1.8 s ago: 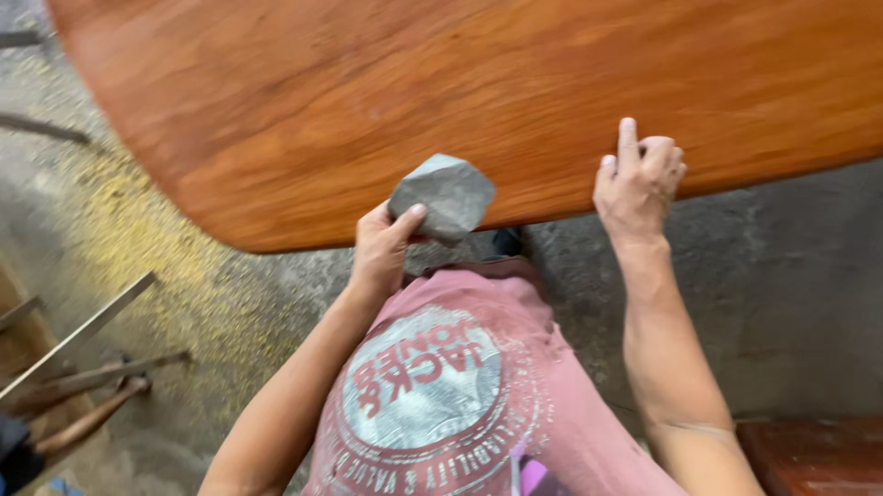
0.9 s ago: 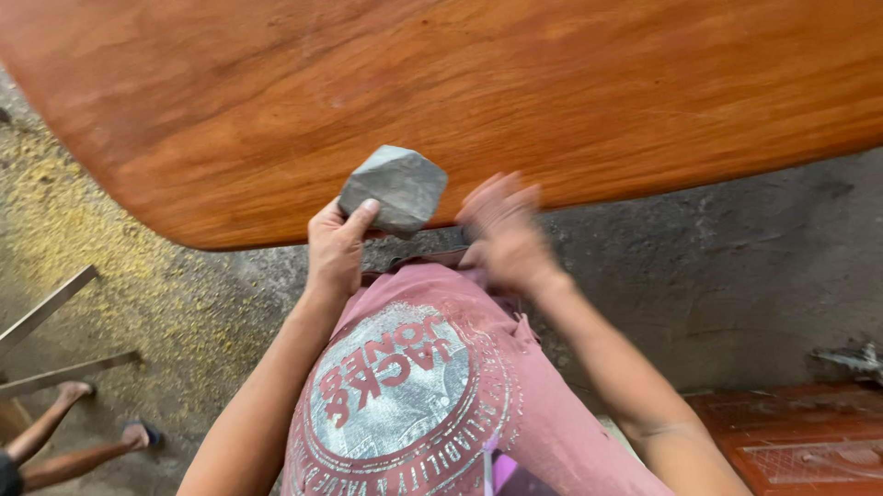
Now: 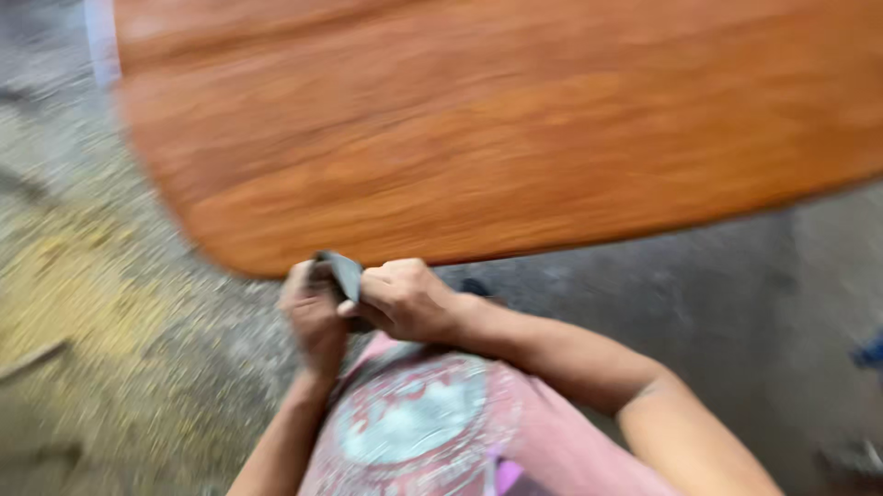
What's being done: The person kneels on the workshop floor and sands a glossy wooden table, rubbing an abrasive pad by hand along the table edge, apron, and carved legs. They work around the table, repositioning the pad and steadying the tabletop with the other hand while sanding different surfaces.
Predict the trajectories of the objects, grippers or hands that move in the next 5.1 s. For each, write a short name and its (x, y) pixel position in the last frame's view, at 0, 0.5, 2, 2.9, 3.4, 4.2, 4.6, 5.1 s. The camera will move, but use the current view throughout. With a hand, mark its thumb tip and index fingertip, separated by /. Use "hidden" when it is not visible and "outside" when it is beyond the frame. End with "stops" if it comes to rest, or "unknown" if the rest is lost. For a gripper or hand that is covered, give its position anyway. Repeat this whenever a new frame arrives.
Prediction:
gray sandpaper piece: (339, 280) (220, 386) (164, 482) (226, 435) (174, 446) (207, 478) (161, 450) (102, 335)
left hand: (328, 269)/(337, 264) (192, 406)/(214, 420) (161, 483)/(179, 476) (208, 455)/(222, 451) (154, 464)/(175, 458) (208, 491)/(201, 475) (148, 464)/(145, 467) (64, 412)/(73, 422)
right hand: (357, 300)/(372, 291) (252, 302)/(257, 293) (189, 472)/(172, 470) (229, 420)/(237, 410) (218, 438)/(218, 443) (216, 459)/(202, 459) (155, 436)/(152, 428) (84, 326)/(92, 306)

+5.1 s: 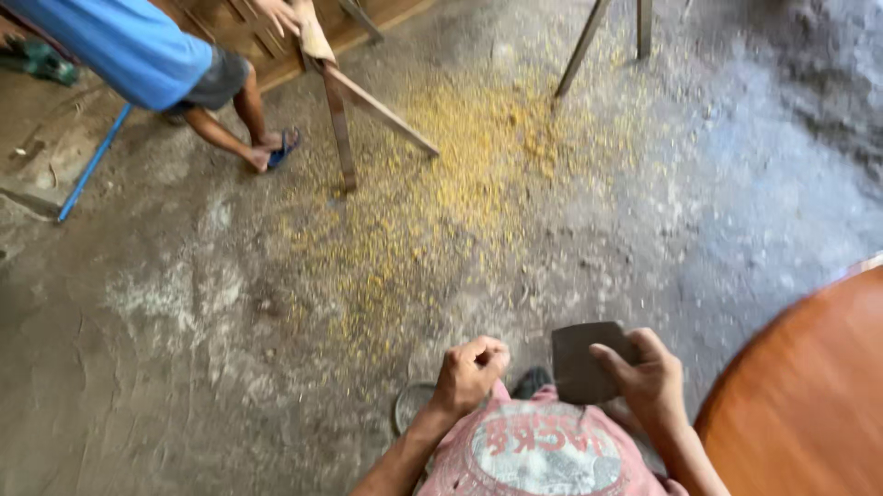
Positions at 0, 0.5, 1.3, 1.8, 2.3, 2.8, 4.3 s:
gray sandpaper piece: (590, 362) (567, 220) (707, 227) (648, 241) (623, 328) (712, 458) (652, 403)
left hand: (507, 350)/(492, 348) (553, 223)/(557, 215) (693, 221)/(698, 213) (588, 194)/(597, 215) (642, 322)/(619, 328) (709, 455)/(718, 473) (645, 397)/(642, 393)
right hand: (599, 348)/(619, 345) (577, 231)/(589, 224) (729, 227)/(704, 224) (634, 233)/(644, 243) (615, 327)/(610, 329) outside (711, 452)/outside

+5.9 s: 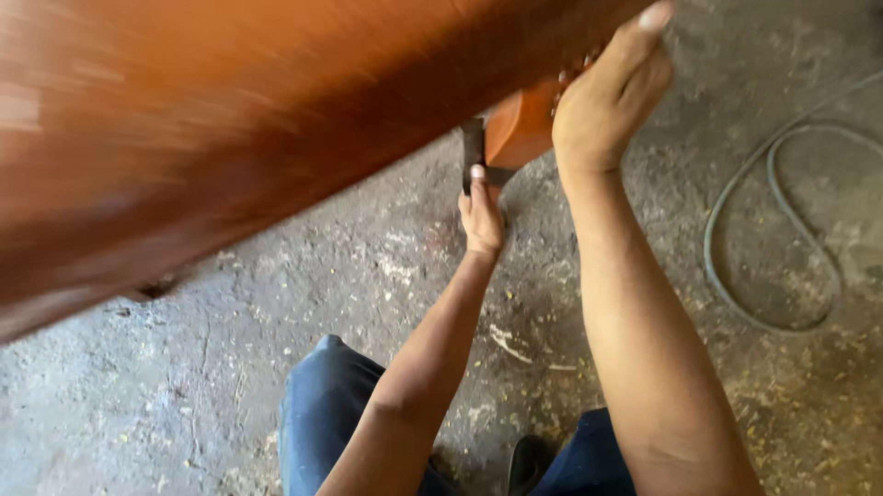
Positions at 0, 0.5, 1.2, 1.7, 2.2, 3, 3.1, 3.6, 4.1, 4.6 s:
gray sandpaper piece: (479, 154) (485, 238) (529, 274) (564, 216) (574, 188) (589, 145) (561, 236) outside hidden hidden
left hand: (476, 147)/(483, 145) (462, 209)/(474, 198) (490, 259)/(490, 242) (469, 255)/(460, 234) (508, 304)/(498, 268) (479, 334)/(466, 305) (453, 353)/(438, 335) outside outside unknown
right hand: (661, 5)/(613, 47) outside/(595, 37) (665, 261)/(577, 209) (543, 220)/(544, 186) (532, 188)/(553, 134) (603, 122)/(578, 162) (597, 184)/(597, 208) (600, 114)/(606, 15) outside unknown

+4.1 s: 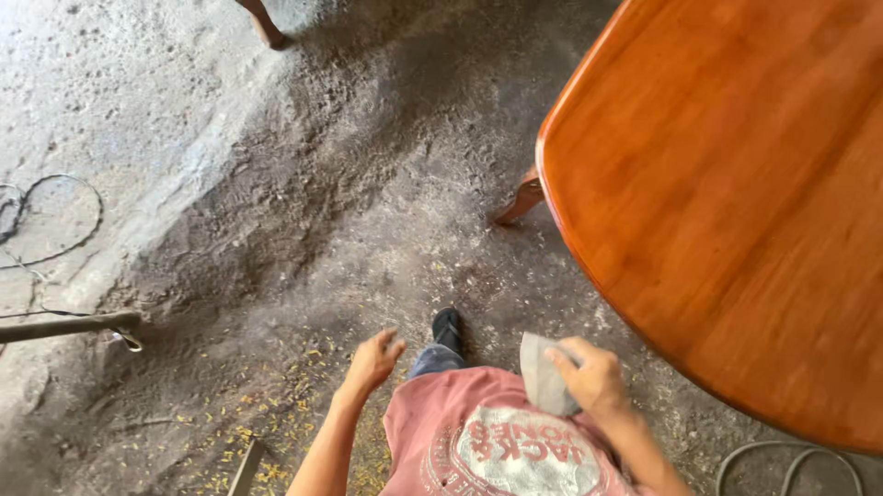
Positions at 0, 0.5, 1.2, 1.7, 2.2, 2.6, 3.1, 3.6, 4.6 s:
gray sandpaper piece: (548, 373) (480, 213) outside outside outside outside outside outside outside
left hand: (406, 339)/(395, 326) (429, 228)/(427, 192) (437, 3)/outside outside outside outside outside outside outside
right hand: (552, 356)/(558, 349) (473, 201)/(477, 197) outside outside outside outside outside outside outside

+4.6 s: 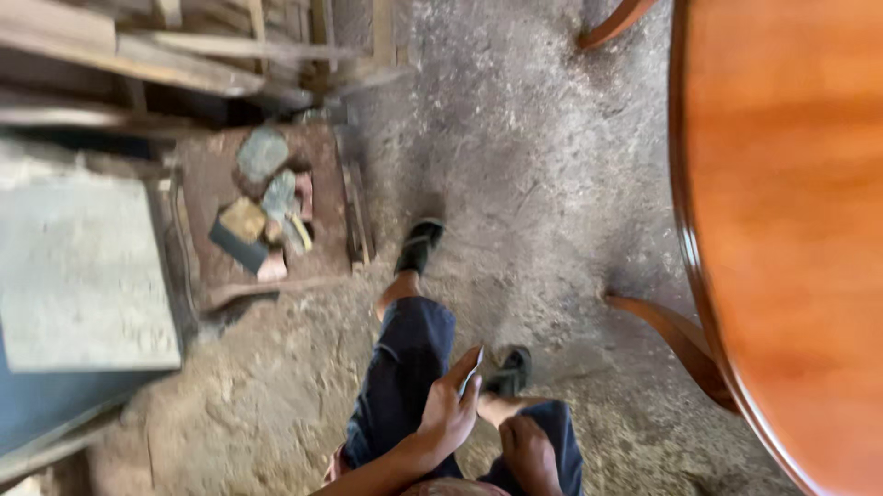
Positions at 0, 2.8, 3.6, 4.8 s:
gray sandpaper piece: (470, 373) hidden (600, 186) (766, 409)
left hand: (476, 375)/(478, 346) (818, 19)/outside (621, 149)/(636, 147) (721, 215)/(744, 148)
right hand: (505, 427)/(506, 426) (610, 291)/(617, 285) (579, 197)/(615, 164) (791, 424)/(843, 464)

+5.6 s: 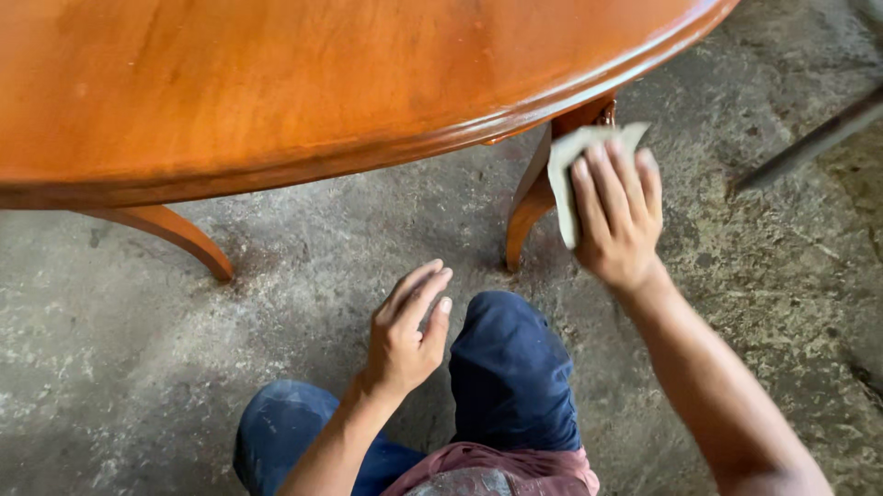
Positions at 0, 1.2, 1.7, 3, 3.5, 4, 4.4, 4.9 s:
gray sandpaper piece: (586, 172) (135, 212) (104, 202) outside (198, 268) (147, 213) (353, 328) (438, 228)
left hand: (445, 298)/(447, 269) (73, 349)/(22, 336) (191, 347)/(165, 342) (195, 334)/(174, 333) (182, 372)/(154, 375) (231, 316)/(204, 325) (334, 301)/(370, 283) (442, 233)/(442, 234)
right hand: (569, 199)/(575, 168) (116, 191)/(131, 203) (69, 206)/(80, 178) outside (214, 289)/(192, 286) (172, 234)/(162, 233) (345, 305)/(353, 296) (614, 190)/(600, 188)

